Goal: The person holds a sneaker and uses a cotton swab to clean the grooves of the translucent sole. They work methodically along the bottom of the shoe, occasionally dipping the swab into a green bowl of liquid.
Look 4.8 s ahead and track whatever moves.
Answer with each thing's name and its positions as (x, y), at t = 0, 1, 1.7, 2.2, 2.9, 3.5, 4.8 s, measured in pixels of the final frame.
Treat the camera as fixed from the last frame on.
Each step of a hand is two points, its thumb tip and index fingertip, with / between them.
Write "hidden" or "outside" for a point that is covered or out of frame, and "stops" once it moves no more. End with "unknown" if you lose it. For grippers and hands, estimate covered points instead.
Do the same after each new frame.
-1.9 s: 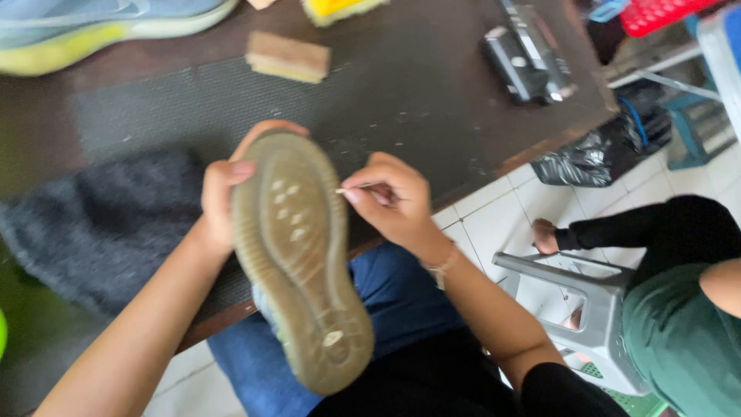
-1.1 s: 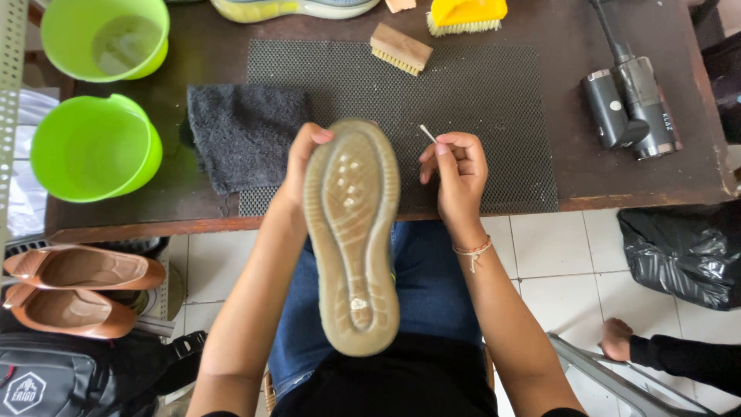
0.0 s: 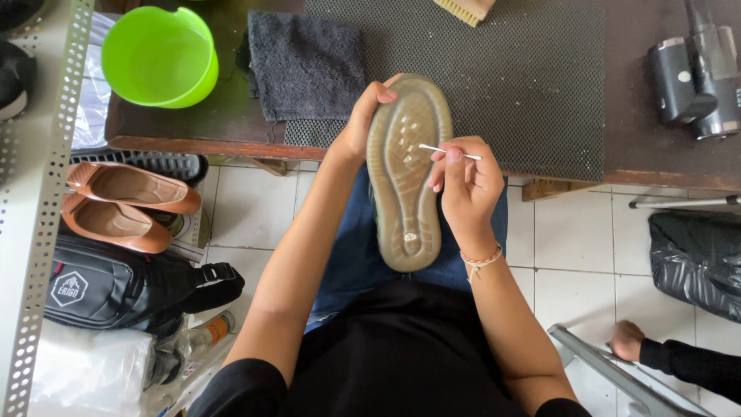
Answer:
white cotton swab: (449, 152) (434, 170) (434, 171) (432, 171) (432, 170) (439, 164) (542, 107)
left hand: (393, 94)/(424, 89) (398, 94)/(425, 96) (397, 95)/(419, 97) (398, 94)/(416, 96) (397, 94)/(419, 96) (397, 95)/(412, 97) (405, 86)/(429, 67)
right hand: (455, 152)/(443, 152) (437, 169)/(429, 166) (422, 166)/(420, 163) (419, 166)/(418, 162) (419, 164)/(417, 159) (423, 159)/(422, 159) (522, 102)/(525, 100)

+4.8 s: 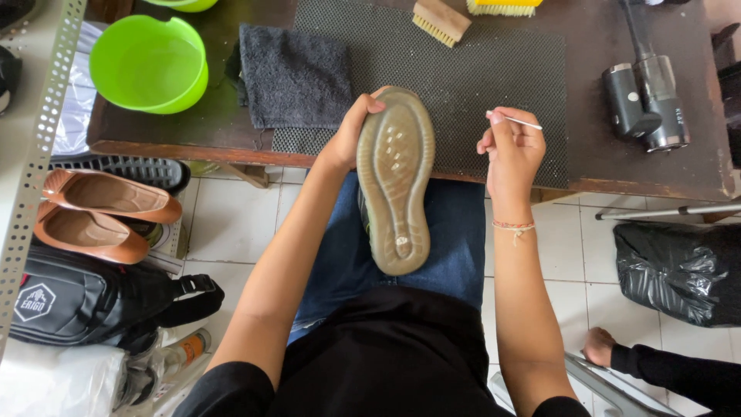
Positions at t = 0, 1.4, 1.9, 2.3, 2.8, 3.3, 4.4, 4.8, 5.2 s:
white cotton swab: (514, 119) (512, 127) (517, 125) (486, 135) (410, 147) (408, 149) (407, 148) (409, 144) (430, 144)
left hand: (390, 98)/(412, 82) (390, 99)/(414, 85) (382, 104)/(414, 99) (383, 104)/(413, 102) (383, 106)/(406, 105) (384, 106)/(394, 109) (387, 106)/(392, 110) (386, 105)/(391, 111) (386, 106)/(398, 110)
right hand: (496, 114)/(499, 113) (505, 121)/(510, 125) (512, 121)/(513, 125) (482, 130)/(483, 127) (403, 147)/(400, 143) (399, 146)/(396, 149) (401, 145)/(396, 148) (403, 143)/(397, 146) (417, 140)/(412, 142)

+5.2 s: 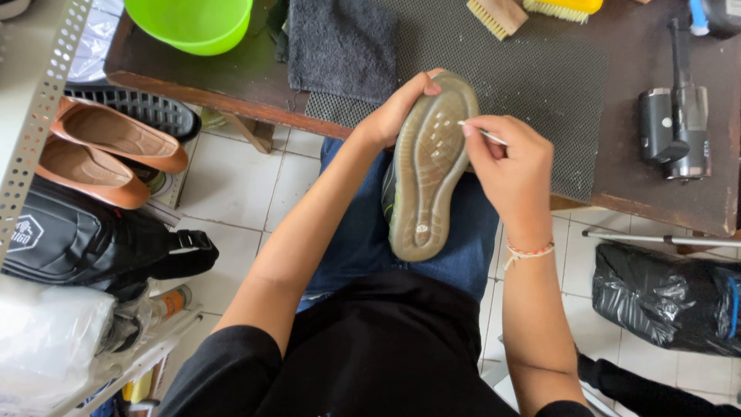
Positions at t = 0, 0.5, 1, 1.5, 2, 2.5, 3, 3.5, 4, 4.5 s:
white cotton swab: (483, 133) (473, 199) (456, 162) stops
right hand: (470, 127)/(465, 128) (461, 194)/(457, 194) (447, 159)/(444, 156) (444, 161)/(442, 160) (444, 160)/(440, 160) (440, 163)/(437, 162) (447, 161)/(446, 162) stops

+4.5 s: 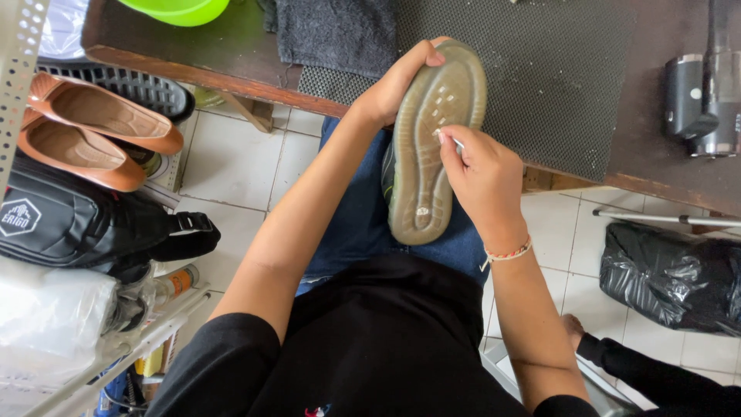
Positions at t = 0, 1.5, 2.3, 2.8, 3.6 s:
white cotton swab: (456, 141) (459, 139) (478, 187) (450, 226) (447, 232)
left hand: (440, 57)/(451, 64) (441, 57)/(450, 65) (439, 60)/(458, 62) (438, 62)/(453, 82) (440, 57)/(456, 79)
right hand: (449, 138)/(445, 137) (454, 136)/(451, 136) (463, 185)/(464, 178) (441, 227)/(439, 219) (439, 228)/(440, 225)

